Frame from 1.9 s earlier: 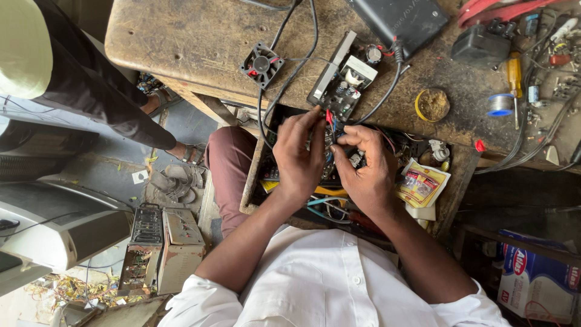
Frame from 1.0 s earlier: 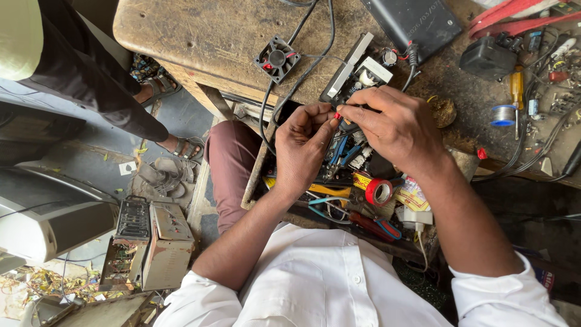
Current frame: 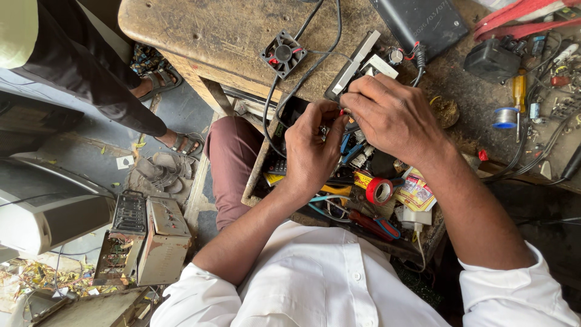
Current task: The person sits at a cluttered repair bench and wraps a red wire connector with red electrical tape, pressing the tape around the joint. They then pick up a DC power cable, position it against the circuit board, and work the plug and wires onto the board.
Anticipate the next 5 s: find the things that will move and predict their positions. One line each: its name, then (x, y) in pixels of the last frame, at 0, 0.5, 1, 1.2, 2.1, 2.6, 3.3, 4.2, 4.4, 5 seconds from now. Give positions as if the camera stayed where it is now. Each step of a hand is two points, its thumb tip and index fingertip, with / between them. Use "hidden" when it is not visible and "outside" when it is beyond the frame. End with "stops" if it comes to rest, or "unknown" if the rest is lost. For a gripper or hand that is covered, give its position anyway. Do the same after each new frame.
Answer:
red electrical tape roll: (379, 191) (379, 191) (379, 191) (379, 191) (379, 191) (379, 191) (379, 191) (372, 182) (364, 172) (360, 172)
black cable with red wire end: (341, 113) (340, 112) (341, 111) (341, 110) (330, 102) (336, 104) (334, 103) (342, 106) stops
circuit board with heatsink: (363, 69) (363, 69) (360, 77) (360, 79) (356, 76) (358, 75) (355, 84) (365, 78) stops
left hand: (344, 118)/(335, 108) (339, 115)/(331, 113) (344, 115)/(338, 117) (345, 112)/(337, 115) (330, 99)/(329, 113) (339, 103)/(336, 118) (337, 99)/(331, 115) (378, 208)/(378, 179) (366, 197)/(366, 172) (340, 179)/(356, 151)
right hand: (352, 108)/(348, 100) (350, 106)/(345, 101) (379, 118)/(382, 108) (382, 135)/(384, 129) (380, 162)/(382, 155) (379, 165)/(380, 158) (399, 171)/(401, 163) (379, 182)/(384, 166) (374, 188)/(400, 166) (369, 187)/(390, 181)

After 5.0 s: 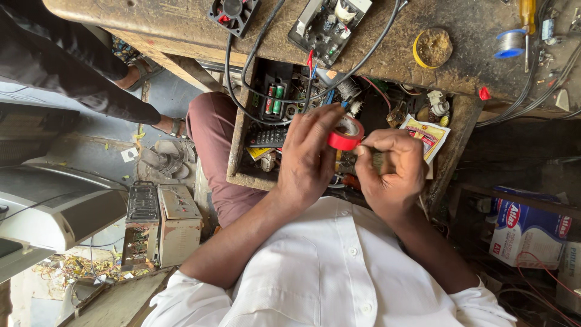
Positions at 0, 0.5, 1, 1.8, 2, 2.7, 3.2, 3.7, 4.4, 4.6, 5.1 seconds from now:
red electrical tape roll: (345, 133) (321, 117) (330, 125) (326, 140) (329, 146) (157, 20) (376, 136) hidden hidden hidden (372, 127)
strip of red tape: hidden (353, 145) hidden hidden hidden hidden (394, 139) (364, 141) (350, 124) (362, 102) (345, 80)
left hand: (329, 143)/(341, 110) (320, 106)/(331, 106) (332, 120)/(334, 106) (339, 145)/(343, 123) (338, 141)/(346, 136) (198, 18)/(213, 13) (371, 140)/(360, 130) (346, 139)/(352, 118) (339, 121)/(337, 103) (330, 102)/(312, 78) (325, 82)/(308, 58)
right hand: (361, 147)/(382, 138) (368, 156)/(386, 149) (341, 152)/(362, 116) (349, 151)/(357, 135) (353, 151)/(364, 145) (334, 232)/(340, 227) (397, 133)/(419, 120) (364, 132)/(378, 114) (358, 124)/(357, 119) (370, 105)/(369, 100) (356, 76)/(377, 62)

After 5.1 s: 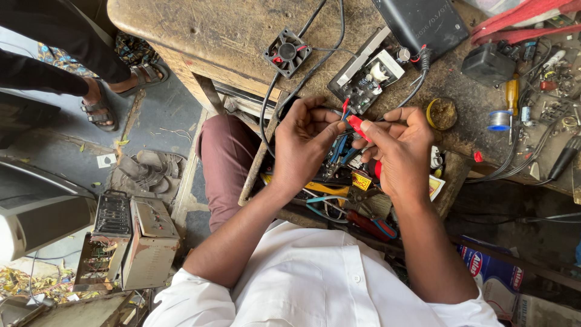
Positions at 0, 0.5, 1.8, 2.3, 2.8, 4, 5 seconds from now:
strip of red tape: (358, 126) (355, 123) (351, 113) (346, 111) hidden (353, 113) (353, 117)
left hand: (340, 125)/(327, 102) (339, 122)/(330, 105) (338, 114)/(332, 101) (336, 110)/(327, 97) (343, 106)/(325, 96) (343, 116)/(322, 101) (341, 118)/(329, 111)
right hand: (369, 124)/(387, 116) (362, 115)/(387, 110) (360, 108)/(378, 102) (355, 110)/(371, 100) (355, 109)/(369, 99) (363, 107)/(370, 99) (364, 114)/(374, 110)

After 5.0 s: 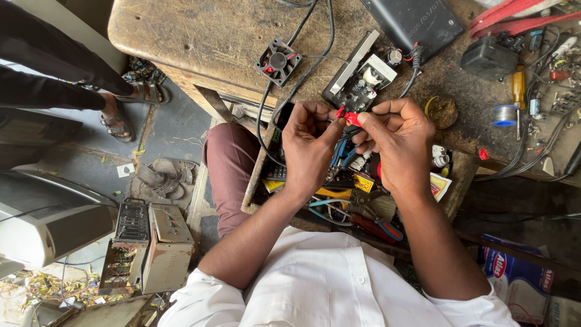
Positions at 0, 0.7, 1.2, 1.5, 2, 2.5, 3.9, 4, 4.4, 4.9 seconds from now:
strip of red tape: (352, 119) (350, 121) (350, 115) (349, 113) (342, 107) (341, 108) hidden hidden (334, 108) (335, 109)
left hand: (341, 120)/(328, 114) (341, 111)/(322, 109) (340, 110)/(321, 113) (338, 115)/(319, 114) (339, 113)/(319, 116) (335, 114)/(314, 112) (334, 115)/(314, 104) (336, 117)/(317, 106) (332, 127)/(311, 110) (333, 126)/(315, 111)
right hand: (363, 116)/(373, 111) (358, 117)/(371, 113) (362, 113)/(378, 109) (361, 108)/(374, 103) (361, 104)/(371, 89) (349, 115)/(344, 107) (345, 119)/(339, 111) (344, 115)/(342, 112) (349, 120)/(338, 109) (350, 118)/(336, 116)

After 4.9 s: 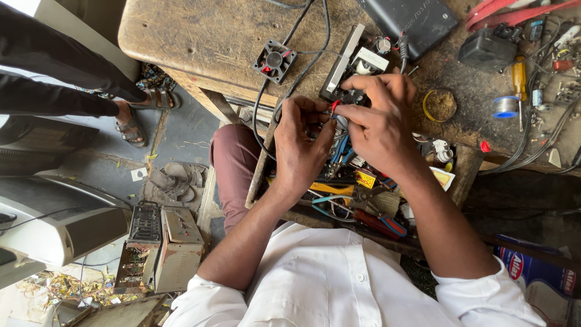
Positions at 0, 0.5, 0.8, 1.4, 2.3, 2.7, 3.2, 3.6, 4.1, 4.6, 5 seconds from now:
strip of red tape: (335, 106) (339, 109) (339, 110) (340, 116) (339, 118) (337, 121) (338, 123) (333, 118) stops
right hand: (351, 115)/(337, 113) (369, 107)/(367, 97) (368, 118)/(369, 107) (360, 124)/(360, 117) (351, 125)/(362, 123) (340, 132)/(358, 133) (351, 128)/(360, 126) (347, 129)/(360, 124) (343, 129)/(359, 123) (341, 124)/(359, 131) (357, 124)/(368, 125)

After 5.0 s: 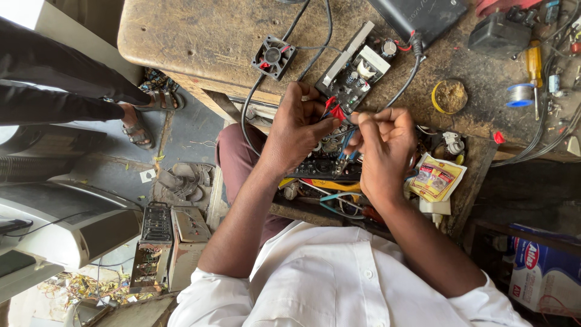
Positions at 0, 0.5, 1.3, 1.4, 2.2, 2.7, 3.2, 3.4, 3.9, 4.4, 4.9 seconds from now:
strip of red tape: (338, 113) (338, 112) (339, 111) (339, 111) (340, 110) (340, 104) (333, 101) (331, 101) (328, 102) (328, 106) (329, 110)
left hand: (337, 120)/(317, 99) (338, 122)/(322, 101) (332, 107)/(327, 124) (331, 108)/(326, 125) (333, 110)/(330, 109) (332, 111)/(331, 109) (329, 108)/(332, 113) (333, 108)/(331, 115) (325, 112)/(322, 107) (328, 118)/(318, 101) (330, 122)/(314, 93)
right hand: (363, 119)/(375, 119) (349, 120)/(363, 115) (348, 118)/(359, 114) (347, 115)/(360, 114) (350, 107)/(372, 107) (349, 100)/(364, 95) (343, 112)/(341, 101) (344, 113)/(339, 102) (339, 112)/(332, 101) (341, 118)/(333, 106) (344, 119)/(338, 106)

